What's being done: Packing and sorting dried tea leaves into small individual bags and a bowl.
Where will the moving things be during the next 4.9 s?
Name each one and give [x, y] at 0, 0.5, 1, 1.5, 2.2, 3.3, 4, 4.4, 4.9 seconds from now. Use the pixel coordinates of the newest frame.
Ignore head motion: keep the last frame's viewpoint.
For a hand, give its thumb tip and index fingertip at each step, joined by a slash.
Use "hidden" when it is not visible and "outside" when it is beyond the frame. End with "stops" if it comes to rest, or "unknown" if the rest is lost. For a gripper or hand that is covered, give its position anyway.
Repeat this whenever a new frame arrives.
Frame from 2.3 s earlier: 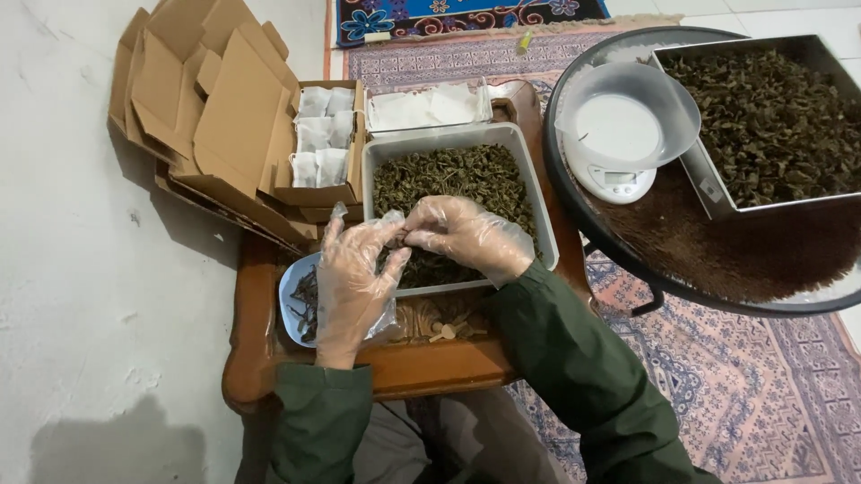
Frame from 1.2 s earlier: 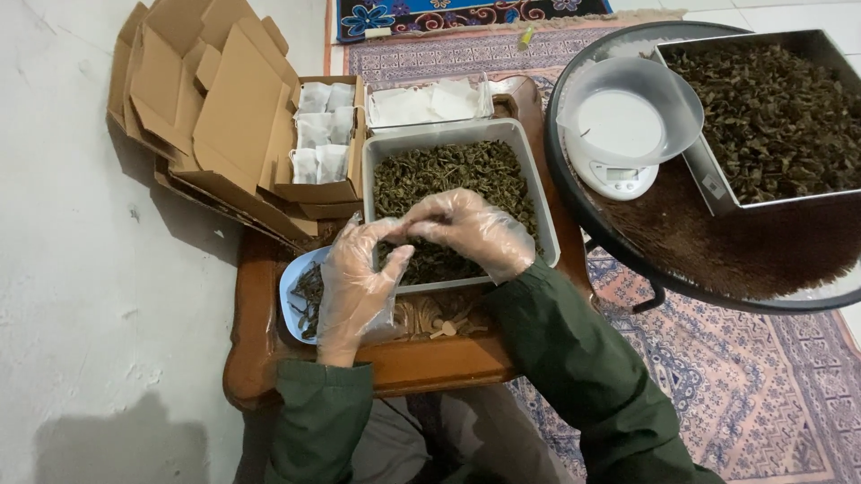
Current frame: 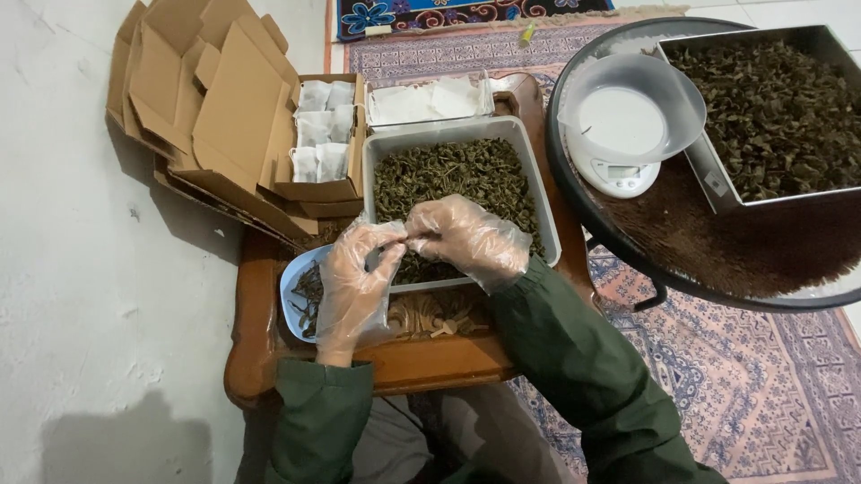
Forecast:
small dried tea stem: hidden hidden hidden hidden hidden [407, 226] [342, 269] hidden hidden
left hand: [408, 248]/[406, 242] [346, 261]/[347, 252] [363, 264]/[356, 245] [389, 219]/[398, 209] [393, 231]/[403, 215] [407, 232]/[405, 206] [260, 267]/[260, 238] [306, 270]/[309, 263] [326, 310]/[321, 273]
right hand: [414, 249]/[410, 249] [416, 248]/[410, 240] [420, 247]/[413, 234] [460, 193]/[448, 177] [427, 221]/[423, 202] [418, 232]/[414, 225] [342, 266]/[357, 255] [394, 222]/[385, 221] [443, 207]/[438, 199]

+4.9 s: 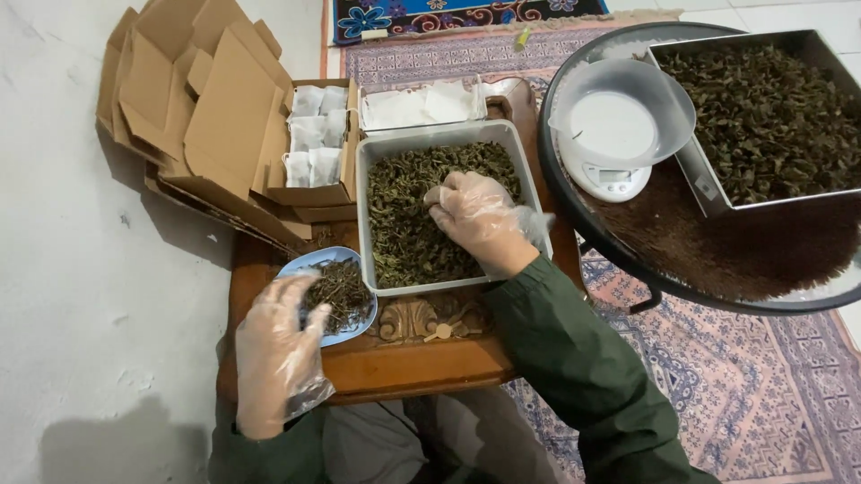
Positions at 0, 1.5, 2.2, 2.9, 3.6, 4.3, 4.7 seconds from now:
left hand: [320, 314]/[315, 277] [376, 216]/[390, 190] [396, 224]/[399, 206] [377, 213]/[384, 197] [382, 206]/[389, 194] [371, 213]/[387, 205] [390, 220]/[401, 211]
right hand: [437, 209]/[431, 201] [421, 236]/[414, 225] [426, 218]/[411, 208] [403, 257]/[396, 220] [405, 239]/[394, 211] [419, 251]/[426, 225] [417, 226]/[413, 223]

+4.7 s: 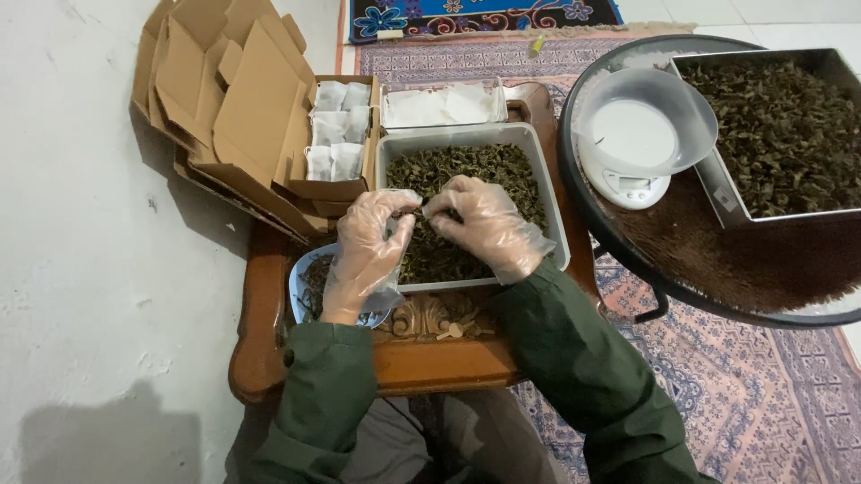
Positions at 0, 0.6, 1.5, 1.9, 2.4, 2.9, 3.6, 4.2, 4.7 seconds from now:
small dried tea sprig: hidden hidden [419, 204] [415, 215] [420, 213] [413, 220] [417, 217] hidden hidden
left hand: [408, 215]/[420, 207] [412, 244]/[423, 232] [412, 224]/[415, 208] [413, 224]/[412, 213] [413, 227]/[413, 219] [413, 227]/[410, 220] [411, 224]/[410, 221] [368, 248]/[370, 241] [353, 281]/[349, 250]
right hand: [434, 223]/[430, 219] [444, 200]/[445, 188] [432, 203]/[432, 198] [424, 227]/[415, 211] [436, 212]/[432, 205] [449, 210]/[438, 198] [432, 229]/[421, 217] [470, 198]/[454, 185] [437, 251]/[421, 234]

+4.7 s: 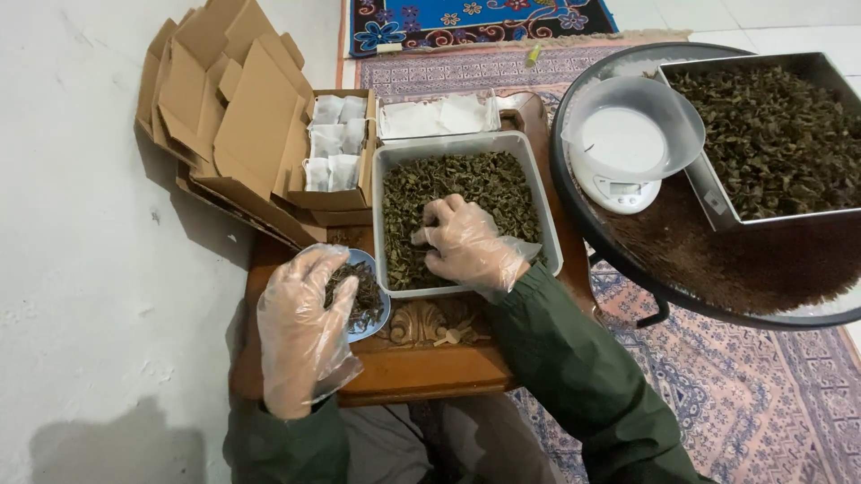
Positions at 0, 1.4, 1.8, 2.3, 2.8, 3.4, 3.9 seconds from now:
small dried tea sprig: hidden [415, 239] [412, 235] [413, 241] [413, 237] [415, 239] [372, 252]
left hand: [350, 287]/[347, 257] [414, 245]/[414, 239] [409, 241]/[410, 237] [412, 245]/[410, 234] [408, 239]/[407, 230] [418, 245]/[412, 236] [369, 262]/[370, 245]
right hand: [434, 258]/[418, 241] [421, 246]/[412, 234] [421, 239]/[416, 227] [417, 252]/[410, 235] [425, 244]/[417, 227] [422, 249]/[418, 239] [431, 227]/[423, 216]

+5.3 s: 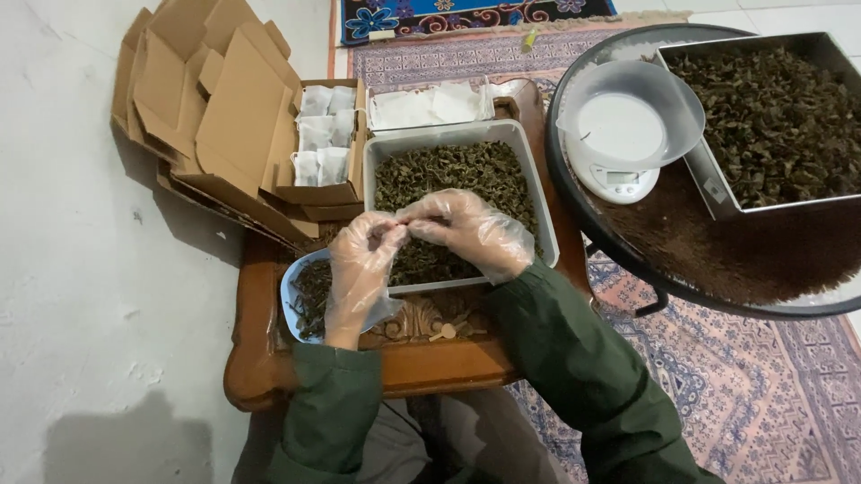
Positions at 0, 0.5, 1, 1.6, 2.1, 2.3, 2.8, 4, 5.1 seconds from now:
small dried tea sprig: hidden hidden hidden hidden hidden hidden [445, 218] [428, 203] hidden
left hand: [405, 228]/[402, 226] [396, 225]/[401, 211] [321, 281]/[326, 271] [302, 286]/[304, 267] [412, 235]/[421, 214] [400, 212]/[412, 204] [420, 215]/[417, 216] [427, 208]/[425, 205] [348, 276]/[334, 246]
right hand: [411, 231]/[404, 222] [419, 201]/[411, 197] [411, 227]/[396, 226] [379, 231]/[361, 221] [455, 238]/[443, 224] [458, 231]/[456, 225] [454, 218]/[453, 211] [433, 215]/[428, 203] [425, 226]/[427, 218]

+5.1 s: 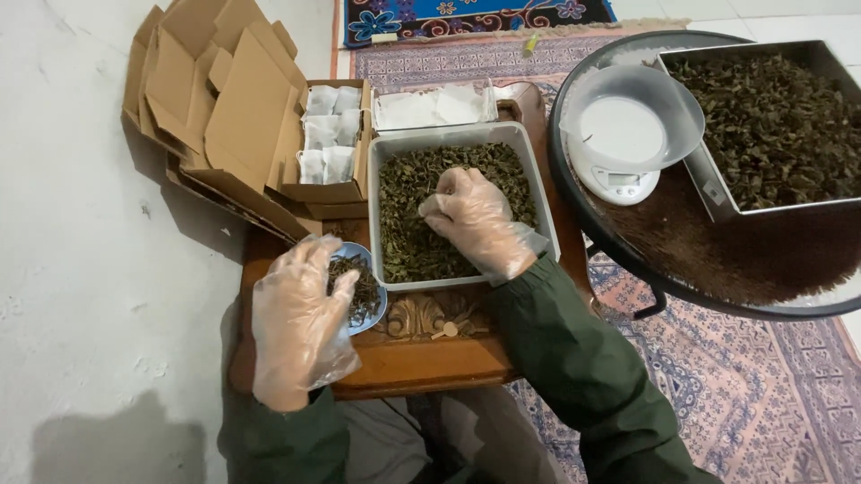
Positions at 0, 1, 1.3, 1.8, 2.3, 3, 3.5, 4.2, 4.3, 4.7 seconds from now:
left hand: [353, 272]/[339, 242] [415, 235]/[410, 219] [381, 223]/[389, 206] [356, 223]/[370, 207] [359, 224]/[377, 216] [368, 221]/[376, 212] [377, 228]/[386, 214] [404, 234]/[409, 223] [411, 240]/[413, 226] [406, 241]/[408, 222]
right hand: [430, 223]/[432, 215] [437, 208]/[435, 206] [458, 192]/[453, 186] [408, 251]/[405, 232] [401, 218]/[402, 225] [470, 177]/[465, 164] [439, 244]/[455, 225] [435, 218]/[435, 220] [429, 228]/[429, 222] [443, 250]/[460, 227]

